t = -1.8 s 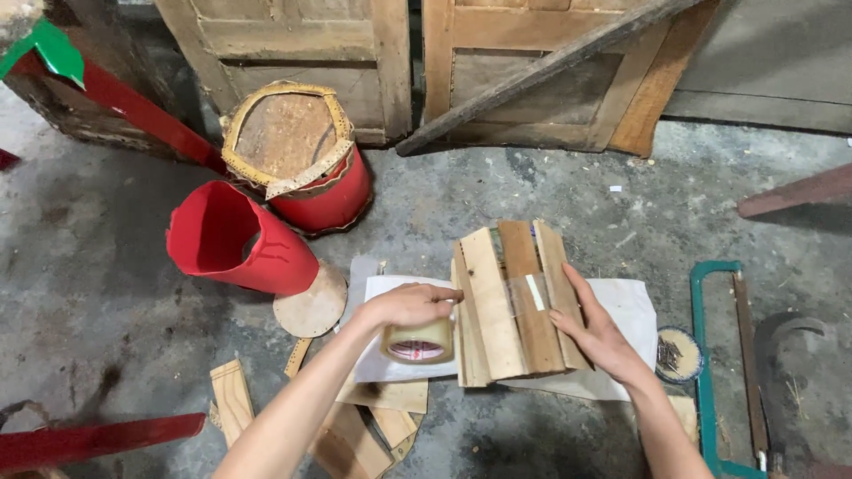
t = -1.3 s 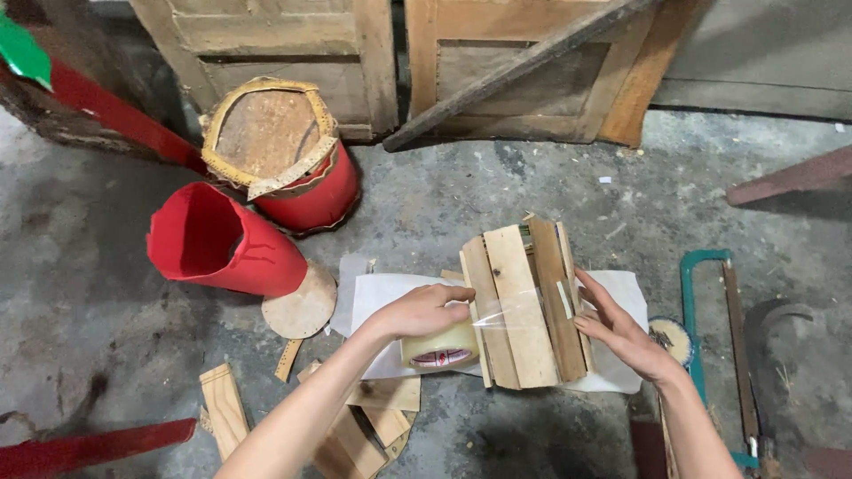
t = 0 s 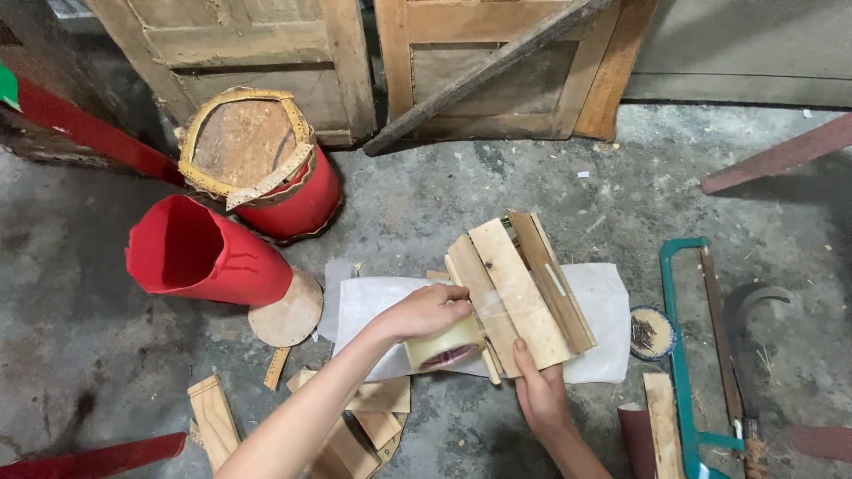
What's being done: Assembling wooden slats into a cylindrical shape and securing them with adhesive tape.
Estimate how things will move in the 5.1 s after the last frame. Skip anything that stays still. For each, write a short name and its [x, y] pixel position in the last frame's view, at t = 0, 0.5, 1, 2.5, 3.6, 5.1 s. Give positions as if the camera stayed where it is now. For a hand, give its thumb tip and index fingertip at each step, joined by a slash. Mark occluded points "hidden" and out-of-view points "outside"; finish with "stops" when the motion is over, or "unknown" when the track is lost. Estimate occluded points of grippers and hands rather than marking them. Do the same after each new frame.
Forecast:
wooden slat cylinder: [519, 295] [528, 292] [532, 292] stops
roll of clear adhesive tape: [445, 345] [471, 338] [483, 333] [442, 357] [442, 354] [445, 343]
left hand: [464, 309]/[462, 296] [480, 329]/[457, 338] [488, 345]/[486, 328] [459, 311]/[454, 304] [460, 332]/[475, 323] [463, 321]/[475, 315]
right hand: [519, 349]/[523, 319] [554, 333]/[545, 306] [561, 328]/[549, 306] [577, 319]/[559, 304] [582, 319]/[558, 305] [504, 383]/[505, 375]

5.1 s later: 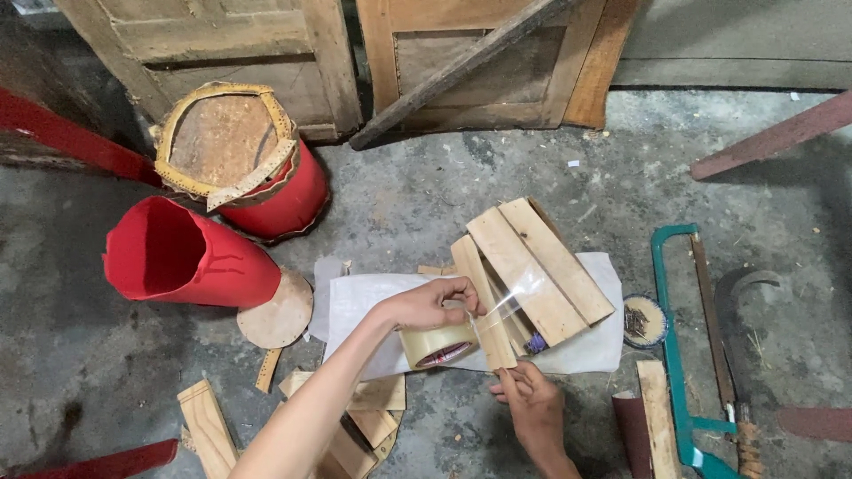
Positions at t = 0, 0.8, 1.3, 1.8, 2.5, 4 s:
roll of clear adhesive tape: [439, 341] [441, 344] [439, 342] [441, 342] [445, 342] [458, 456]
left hand: [457, 318]/[469, 312] [460, 322]/[474, 315] [459, 321]/[472, 314] [460, 321]/[477, 312] [464, 319]/[478, 308] [465, 426]/[488, 397]
right hand: [500, 378]/[501, 371] [530, 369]/[549, 358] [535, 352]/[537, 352] [546, 346]/[534, 337] [533, 341]/[537, 322] [596, 375]/[572, 341]

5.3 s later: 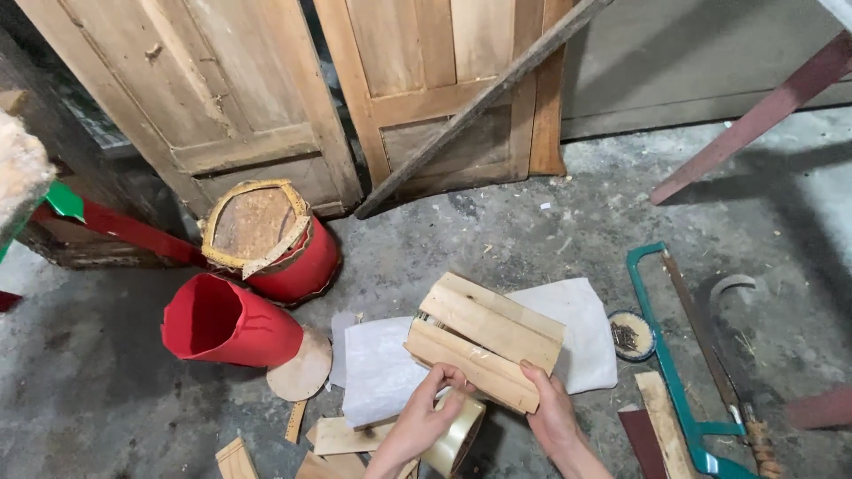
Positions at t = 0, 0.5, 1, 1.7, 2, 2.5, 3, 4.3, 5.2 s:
roll of clear adhesive tape: [453, 434] [455, 425] [457, 424] [466, 425] [466, 428] [466, 430] [467, 425] [467, 433] [471, 423]
left hand: [459, 398]/[461, 386] [462, 396]/[466, 378] [465, 396]/[469, 372] [472, 389]/[463, 374] [476, 392]/[471, 387] [484, 390]/[475, 389] [484, 390]/[476, 380] [490, 410]/[476, 389] [485, 437]/[472, 386]
right hand: [529, 368]/[513, 360] [533, 366]/[518, 356] [536, 359]/[524, 351] [538, 359]/[528, 349] [538, 360]/[529, 350] [542, 363]/[531, 354] [546, 361]/[531, 353] [484, 378]/[512, 319] [498, 356]/[512, 309]

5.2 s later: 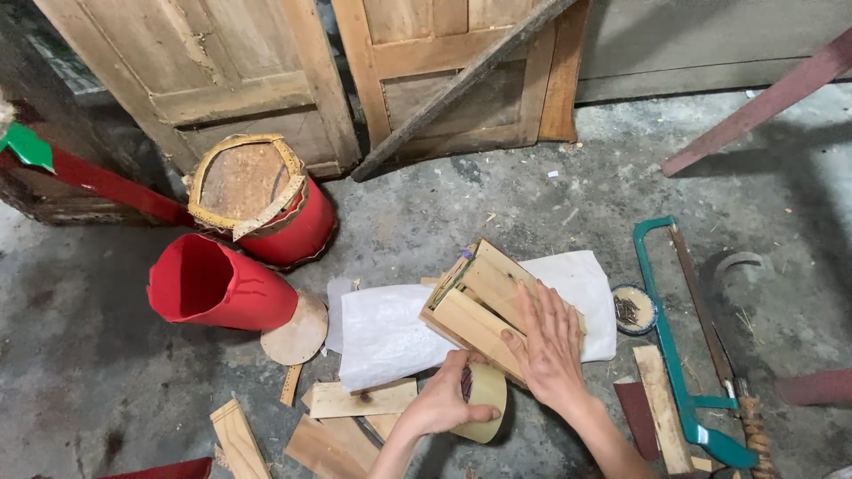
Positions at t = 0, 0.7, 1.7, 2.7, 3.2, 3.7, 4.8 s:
wooden slat cylinder: [501, 313] [500, 312] [492, 303] [488, 302] [493, 299] [499, 295] [486, 304]
roll of clear adhesive tape: [478, 402] [479, 401] [456, 387] stops
left hand: [492, 416]/[478, 363] [491, 413]/[471, 357] outside [474, 448]/[481, 434] [449, 462]/[449, 447] outside outside
right hand: [506, 334]/[523, 285] [507, 334]/[525, 286] [507, 315]/[519, 272] [504, 315]/[519, 268] [508, 311]/[522, 264] [513, 306]/[526, 264] [501, 313]/[515, 270]

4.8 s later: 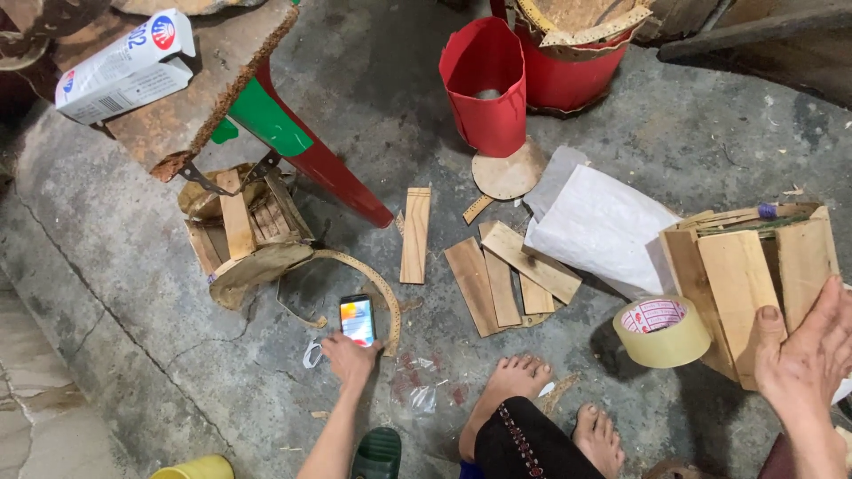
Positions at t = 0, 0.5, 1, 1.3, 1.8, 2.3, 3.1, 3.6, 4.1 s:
wooden slat cylinder: [752, 290] [760, 290] [745, 287] [746, 300] [764, 293] [761, 294] [763, 290] [761, 288] [769, 287]
roll of clear adhesive tape: [662, 331] [662, 331] [662, 331] [662, 331] [685, 350] [712, 343] [715, 349] [698, 345] [670, 339]
black smartphone: [357, 323] [331, 347] [342, 348] hidden hidden hidden hidden hidden hidden
left hand: [377, 343]/[341, 336] [357, 352]/[319, 369] [357, 296]/[314, 285] [640, 372]/[643, 297] [670, 397]/[664, 362] [708, 360]/[697, 329] [725, 375]/[685, 350] [718, 375]/[686, 336] [689, 358]/[650, 321]
right hand: [767, 312]/[837, 284] [775, 312]/[848, 286] [758, 322]/[826, 295] [758, 321]/[816, 291] [778, 323]/[840, 290] [798, 319]/[843, 286] [797, 317]/[845, 283] [792, 316]/[841, 283] [804, 314]/outside

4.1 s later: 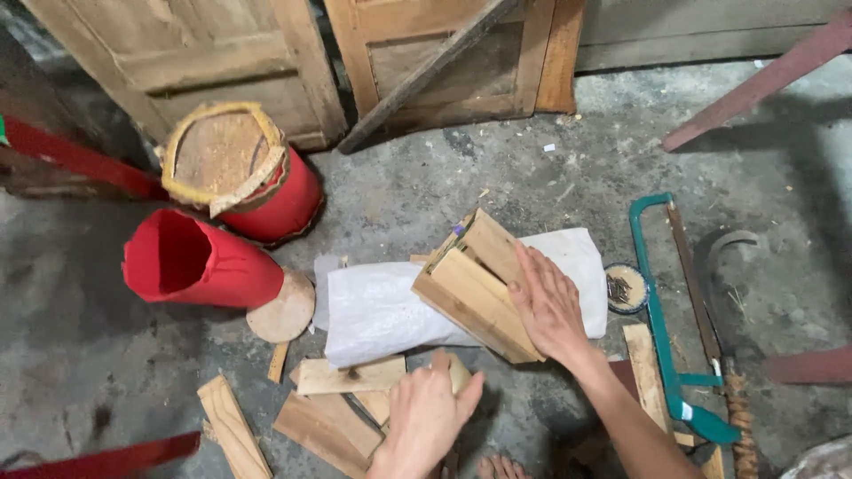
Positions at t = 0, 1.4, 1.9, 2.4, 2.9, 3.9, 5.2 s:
wooden slat cylinder: [487, 285] [487, 288] [489, 286] [494, 276] [492, 269] [491, 264] [495, 261]
roll of clear adhesive tape: [449, 382] [448, 363] [447, 368] [454, 351] [455, 334] [475, 318] [443, 344]
left hand: [476, 381]/[438, 369] [466, 366]/[449, 328] [461, 341]/[452, 325] [472, 321]/[464, 311] [473, 320]/[456, 311] [492, 320]/[472, 301] [463, 332]/[457, 318]
right hand: [513, 291]/[521, 248] [520, 279]/[523, 243] [519, 269]/[525, 238] [522, 282]/[537, 236] [495, 328]/[529, 265] [506, 319]/[525, 247] [506, 310]/[528, 236]

